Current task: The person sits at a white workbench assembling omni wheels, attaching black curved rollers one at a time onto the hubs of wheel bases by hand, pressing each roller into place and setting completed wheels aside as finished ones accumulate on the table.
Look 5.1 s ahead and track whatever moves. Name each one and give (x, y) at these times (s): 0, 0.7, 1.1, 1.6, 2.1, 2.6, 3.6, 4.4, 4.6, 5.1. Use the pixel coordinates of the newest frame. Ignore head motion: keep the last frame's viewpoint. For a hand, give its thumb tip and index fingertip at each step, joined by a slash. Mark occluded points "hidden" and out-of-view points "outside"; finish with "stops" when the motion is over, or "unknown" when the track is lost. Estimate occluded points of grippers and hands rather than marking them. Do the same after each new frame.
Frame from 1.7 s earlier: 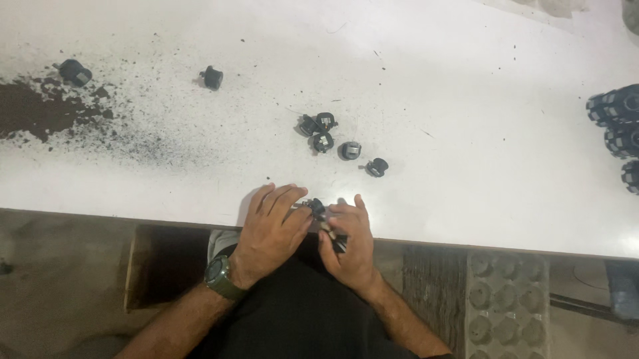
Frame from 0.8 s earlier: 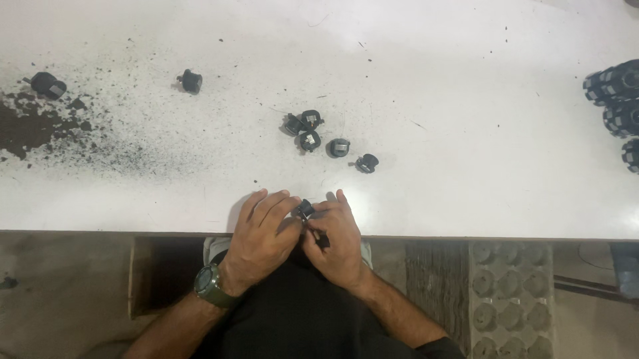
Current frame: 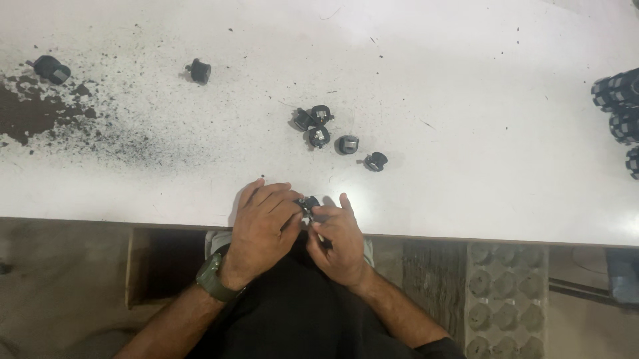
black roller with pin: (309, 206) (308, 203) (306, 207) (305, 215) (305, 217) (308, 215) (389, 184) stops
black roller with pin: (347, 145) (347, 145) (347, 145) (347, 145) (347, 145) (347, 145) hidden (315, 208) (314, 209) (321, 212)
small utility knife: (321, 235) (331, 189) (322, 196) (320, 202) (319, 202) (319, 240) (389, 194) (328, 192) stops
left hand: (298, 214)/(298, 210) (288, 217)/(286, 213) (282, 221)/(279, 201) (287, 223)/(289, 221) (287, 217)/(286, 215) (294, 223)/(290, 223) (357, 162)/(348, 145) (281, 209)/(293, 186) (303, 237)/(298, 221) (292, 226)/(306, 208)
right hand: (312, 229)/(316, 227) (315, 219)/(324, 198) (307, 221)/(317, 202) (303, 227)/(315, 210) (304, 229)/(314, 209) (310, 235)/(315, 227) (387, 202)/(392, 192) (313, 221)/(322, 198) (311, 220)/(325, 202) (309, 220)/(323, 203)

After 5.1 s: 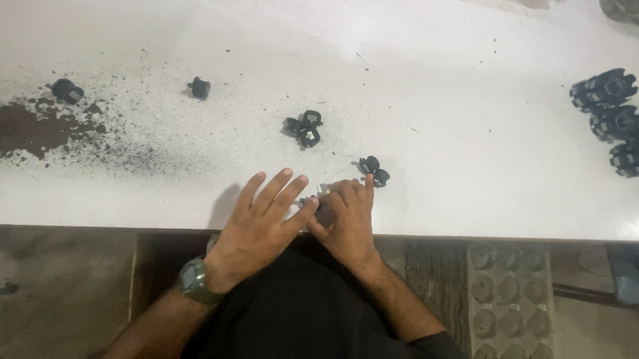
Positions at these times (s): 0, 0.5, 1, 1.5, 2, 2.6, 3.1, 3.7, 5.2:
black roller with pin: (319, 204) (309, 202) (308, 199) (307, 200) (307, 202) (309, 203) (305, 206) stops
small utility knife: (326, 191) (327, 188) (321, 222) (320, 224) (321, 227) (320, 228) (317, 231) stops
left hand: (293, 218)/(305, 200) (297, 213)/(295, 203) (299, 211)/(297, 203) (298, 216)/(297, 210) (290, 211)/(286, 210) (300, 209)/(300, 201) (299, 219)/(296, 212) (291, 211)/(291, 206) (293, 210)/(297, 201)
right hand: (309, 215)/(321, 198) (312, 216)/(321, 199) (314, 220)/(317, 211) (312, 221)/(315, 212) (312, 222)/(314, 214) (310, 223)/(313, 216) stops

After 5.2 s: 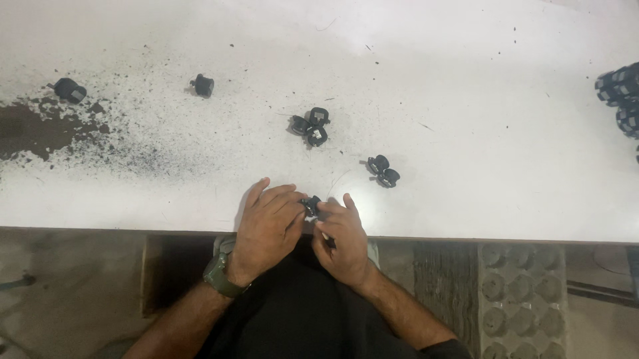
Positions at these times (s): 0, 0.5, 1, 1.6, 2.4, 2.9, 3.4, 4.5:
black roller with pin: (312, 206) (311, 205) (313, 206) (307, 201) (309, 210) (308, 217) (313, 214) (357, 186)
small utility knife: (326, 237) (324, 232) (333, 209) (329, 189) (321, 195) (316, 201) (330, 217) (359, 199)
left hand: (302, 213)/(305, 204) (300, 212)/(305, 204) (300, 219)/(300, 209) (294, 207)/(293, 189) (293, 215)/(292, 207) (298, 217)/(298, 212) (302, 221)/(294, 222) (319, 182)/(304, 179)
right hand: (317, 227)/(320, 224) (315, 225)/(316, 218) (328, 219)/(325, 213) (303, 226)/(320, 191) (306, 222)/(316, 200) (305, 231)/(312, 209) (320, 230)/(323, 219) (356, 206)/(361, 199)

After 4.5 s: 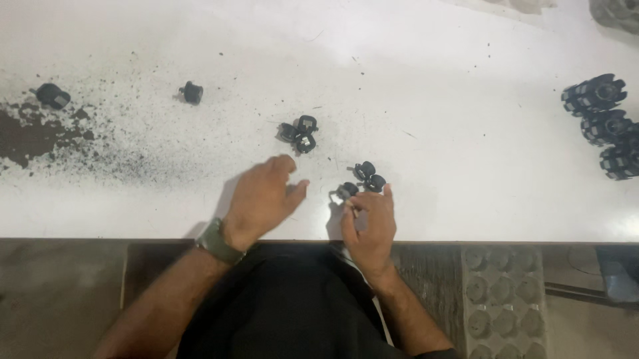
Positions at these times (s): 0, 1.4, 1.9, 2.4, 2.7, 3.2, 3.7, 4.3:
black roller with pin: (346, 190) (363, 180) stops
black roller with pin: (305, 143) (303, 225) (301, 221) (299, 219) (299, 217) (297, 215) (298, 214) (297, 225)
small utility knife: (348, 203) (329, 221) (315, 248) (311, 247) (312, 246) (311, 246) (327, 206) (312, 206)
left hand: (309, 187)/(294, 184) (293, 238)/(292, 224) (293, 234)/(294, 227) (292, 230)/(291, 223) (287, 226)/(287, 221) (287, 225)/(288, 220) (280, 225)/(283, 199) (280, 232)/(281, 227)
right hand: (346, 210)/(350, 204) (313, 236)/(318, 224) (305, 243)/(309, 234) (302, 242)/(306, 234) (304, 240)/(307, 234) (302, 236)/(302, 231) (317, 226)/(315, 216) (300, 238)/(302, 219)

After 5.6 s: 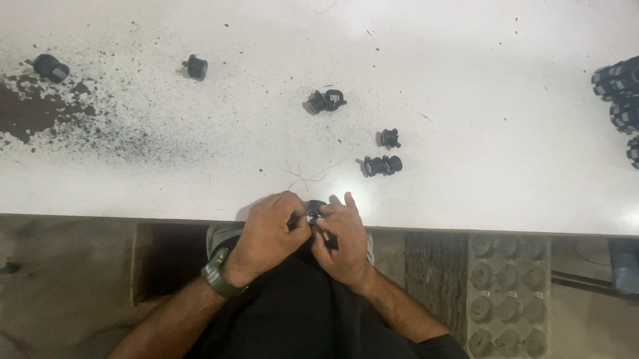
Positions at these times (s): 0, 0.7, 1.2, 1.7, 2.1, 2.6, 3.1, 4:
black roller with pin: (315, 209) (362, 177) (370, 173) stops
black roller with pin: (316, 102) (316, 102) (298, 149) (258, 192) (295, 207) (310, 208) stops
small utility knife: (326, 236) (367, 199) (371, 185) (309, 182) (313, 191) (329, 193) (322, 230) (319, 228)
left hand: (303, 218)/(298, 217) (315, 166)/(309, 152) (296, 158)/(303, 141) (256, 203)/(258, 181) (299, 218)/(302, 197) (286, 245)/(280, 228) (296, 218)/(296, 207) (298, 218)/(298, 213)
right hand: (316, 228)/(321, 221) (354, 195)/(358, 187) (371, 199)/(368, 193) (295, 220)/(296, 197) (299, 224)/(303, 202) (307, 222)/(320, 202) (322, 233)/(329, 227) (311, 225)/(316, 218)

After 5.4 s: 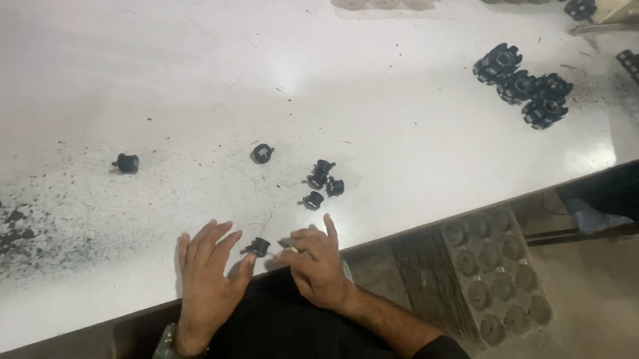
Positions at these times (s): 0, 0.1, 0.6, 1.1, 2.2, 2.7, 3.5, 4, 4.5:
black roller with pin: (259, 246) (259, 248) (261, 265) (269, 250) (268, 255) (268, 257) (273, 253) (325, 221) hidden
black roller with pin: (262, 154) (262, 154) (262, 154) (262, 154) (262, 154) (262, 154) (262, 154) (262, 154) (263, 166)
small utility knife: (289, 245) (291, 233) (270, 245) (279, 227) (280, 236) (282, 236) (291, 274) (331, 233) hidden
left hand: (251, 258)/(240, 238) (257, 258)/(249, 238) (245, 262)/(244, 255) (262, 270)/(256, 250) (258, 270)/(257, 263) (255, 263)/(252, 262) (266, 263)/(259, 264) (267, 226)/(267, 216) (255, 174)/(264, 157)
right hand: (289, 259)/(279, 255) (286, 260)/(279, 245) (261, 275)/(269, 257) (273, 264)/(271, 237) (271, 265)/(274, 244) (273, 268)/(275, 245) (281, 271)/(279, 262) (326, 237)/(330, 224) (321, 192)/(321, 178)

